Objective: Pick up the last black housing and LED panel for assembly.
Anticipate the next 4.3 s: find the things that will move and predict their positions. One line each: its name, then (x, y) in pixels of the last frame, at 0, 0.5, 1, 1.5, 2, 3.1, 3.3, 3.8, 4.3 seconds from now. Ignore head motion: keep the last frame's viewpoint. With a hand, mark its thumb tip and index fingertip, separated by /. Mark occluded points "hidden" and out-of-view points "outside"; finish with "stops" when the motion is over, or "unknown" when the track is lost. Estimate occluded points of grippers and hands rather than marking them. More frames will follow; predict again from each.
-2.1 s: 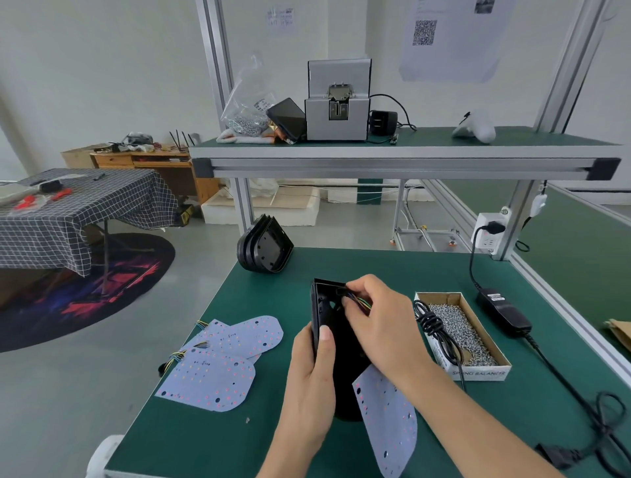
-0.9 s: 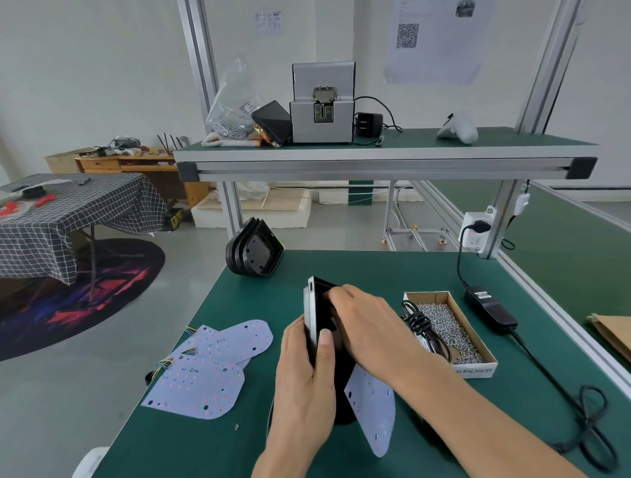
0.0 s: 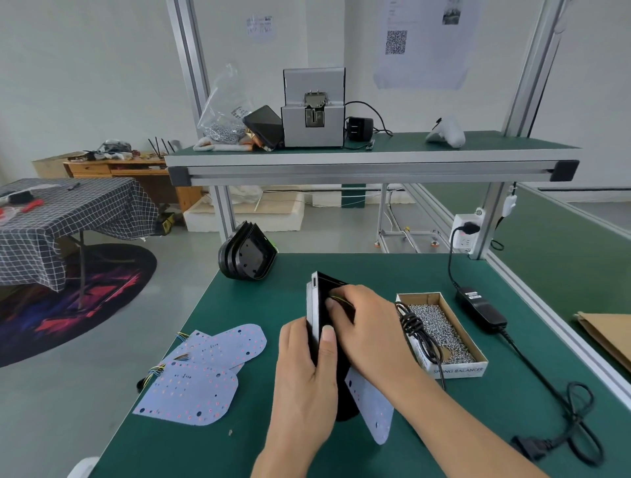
black plastic lamp housing: (335, 347) (334, 347) (324, 345) (318, 349) (338, 348) (337, 353) (333, 350) (350, 363) (361, 373)
white LED panel: (372, 399) (369, 395) (372, 398) (372, 404) (342, 351) (337, 354) (331, 350) (356, 362) (358, 376)
black cable with colored wires: hidden hidden hidden (283, 467) (300, 461) (315, 467) (314, 464) (326, 466) (291, 462)
left hand: (326, 328)/(330, 343) (328, 328)/(327, 344) (304, 325)/(317, 328) (294, 320)/(306, 340) (304, 335)/(329, 329) (331, 344)/(326, 328) (326, 345)/(320, 326) (326, 333)/(330, 307) (332, 335)/(339, 324)
right hand: (331, 298)/(327, 301) (333, 301)/(316, 300) (337, 312)/(325, 299) (347, 380)/(329, 353) (333, 299)/(340, 295) (331, 304)/(330, 283) (365, 294)/(377, 266) (363, 306)/(350, 309) (360, 324)/(362, 312)

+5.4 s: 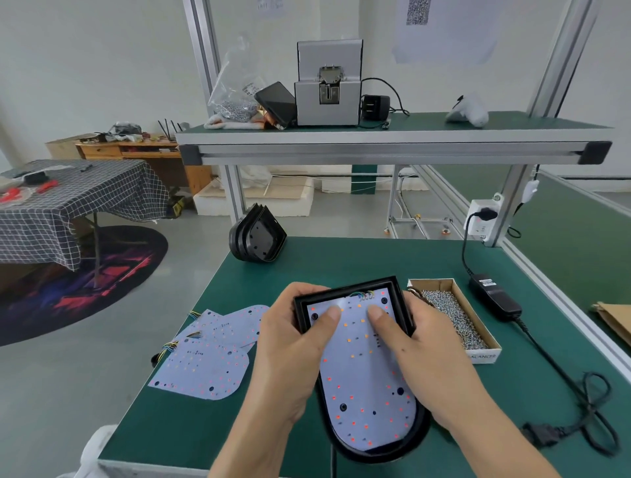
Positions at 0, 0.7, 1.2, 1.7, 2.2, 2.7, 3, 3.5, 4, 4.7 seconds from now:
black plastic lamp housing: (364, 367) (382, 365) (426, 362) (400, 343) (369, 330) (373, 326) (368, 333) (357, 325) (339, 330) (331, 332)
white LED panel: (363, 369) (378, 367) hidden hidden hidden hidden hidden hidden hidden hidden
black cable with colored wires: (333, 459) (347, 456) (317, 414) (314, 383) (324, 377) (328, 374) (348, 377) (350, 327) (344, 322) (340, 339)
left hand: (339, 309)/(336, 300) (311, 291)/(342, 281) (357, 304)/(368, 320) (343, 311)/(364, 313) (332, 299)/(352, 289) (344, 279)/(360, 295) (339, 282)/(369, 300) (347, 331)/(353, 364) (345, 333)/(348, 359) (337, 347)/(338, 364)
right hand: (373, 305)/(376, 322) (384, 302)/(375, 313) (406, 315)/(398, 336) unknown

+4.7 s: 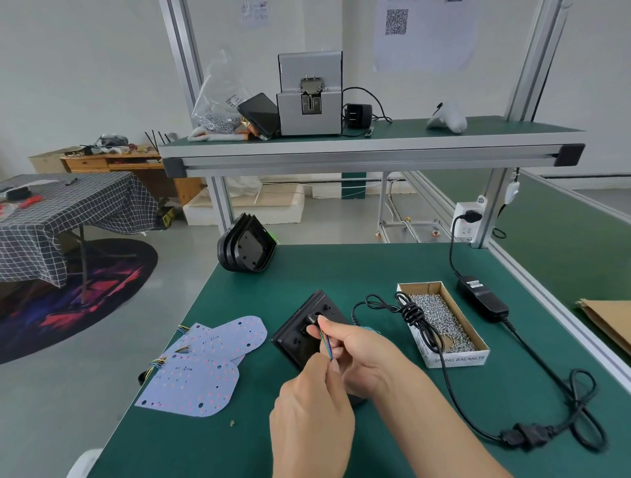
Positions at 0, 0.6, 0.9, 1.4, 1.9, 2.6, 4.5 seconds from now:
black plastic lamp housing: (319, 342) (323, 339) (330, 340) (329, 331) (341, 320) (344, 343) (371, 377)
black cable with colored wires: (328, 349) (331, 350) (330, 352) (338, 351) (321, 405) (307, 422) (321, 443)
left hand: (326, 357)/(326, 374) (332, 368)/(335, 368) (325, 370)/(333, 392) (337, 373)/(343, 397) (316, 297)/(324, 301) (310, 314)/(318, 310) (334, 325)/(342, 289)
right hand: (314, 322)/(324, 344) (315, 318)/(306, 334) (324, 321)/(310, 334) (328, 310)/(320, 317) (318, 323)/(309, 331) (367, 331)/(362, 311) (371, 319)/(356, 268)

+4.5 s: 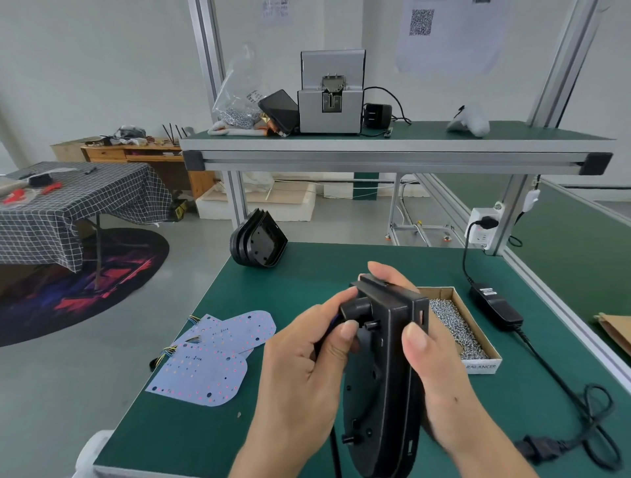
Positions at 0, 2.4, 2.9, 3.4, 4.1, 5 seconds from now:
black plastic lamp housing: (385, 376) (386, 387) (397, 380) (400, 384) (411, 393) (381, 378)
black cable with colored wires: (333, 439) (338, 438) (305, 424) (318, 426) (321, 432) hidden
left hand: (351, 322)/(359, 287) (370, 328)/(370, 296) (351, 342)/(344, 343) (353, 349)/(343, 349) (360, 347)/(360, 353) (365, 338)/(355, 370)

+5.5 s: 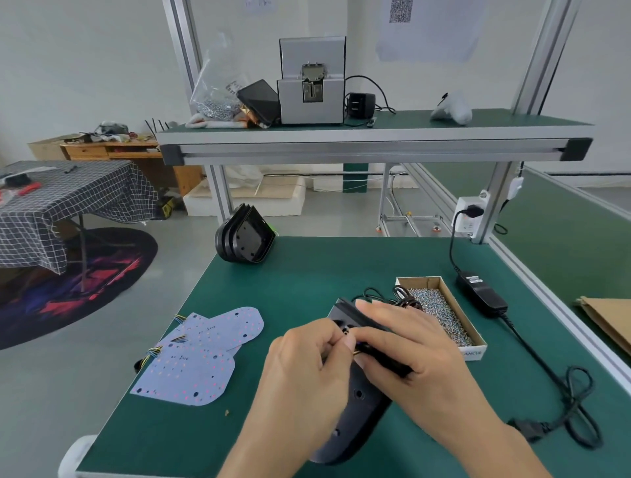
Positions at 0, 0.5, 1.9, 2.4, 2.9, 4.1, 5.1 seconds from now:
black plastic lamp housing: (360, 382) (367, 379) (327, 390) (329, 396) (332, 398) (333, 328) (331, 354)
white LED panel: hidden hidden (331, 392) (335, 397) (336, 399) (334, 328) (331, 358)
left hand: (352, 334)/(338, 367) (357, 335)/(345, 364) (308, 345)/(294, 329) (305, 337)/(298, 336) (301, 334)/(298, 332) (324, 336)/(321, 332) (317, 361)/(302, 373)
right hand: (359, 350)/(352, 330) (370, 350)/(360, 329) (338, 337)/(340, 306) (350, 328)/(336, 316) (348, 328)/(338, 314) (348, 339)/(345, 334) (346, 364)/(361, 370)

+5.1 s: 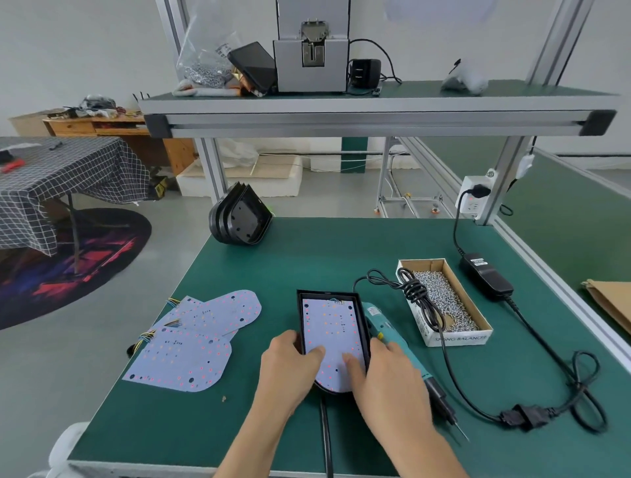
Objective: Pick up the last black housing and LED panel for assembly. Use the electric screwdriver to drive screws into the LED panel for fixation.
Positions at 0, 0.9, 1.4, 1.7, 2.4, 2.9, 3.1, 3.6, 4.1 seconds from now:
black plastic lamp housing: (332, 340) (338, 341) (348, 332) stops
white LED panel: (332, 343) (336, 344) (340, 329) stops
teal electric screwdriver: (406, 359) (512, 342) (530, 361) (525, 371) (524, 369) (531, 364) (531, 357) (530, 343) (515, 342)
black cable with colored wires: (325, 434) (327, 427) (332, 419) hidden hidden hidden hidden hidden hidden
left hand: (317, 346)/(302, 358) (319, 348)/(310, 355) (376, 290)/(374, 297) (447, 309)/(442, 305) (438, 310)/(434, 302) (435, 301)/(434, 302) (411, 334)/(409, 328) (376, 381)/(397, 394) (375, 379)/(391, 390)
right hand: (347, 350)/(363, 355) (492, 323)/(477, 308) (507, 334)/(487, 331) (499, 345)/(478, 341) (494, 347)/(472, 343) (502, 338)/(477, 336) (511, 327)/(486, 325) (541, 308)/(498, 304) (520, 307)/(489, 305)

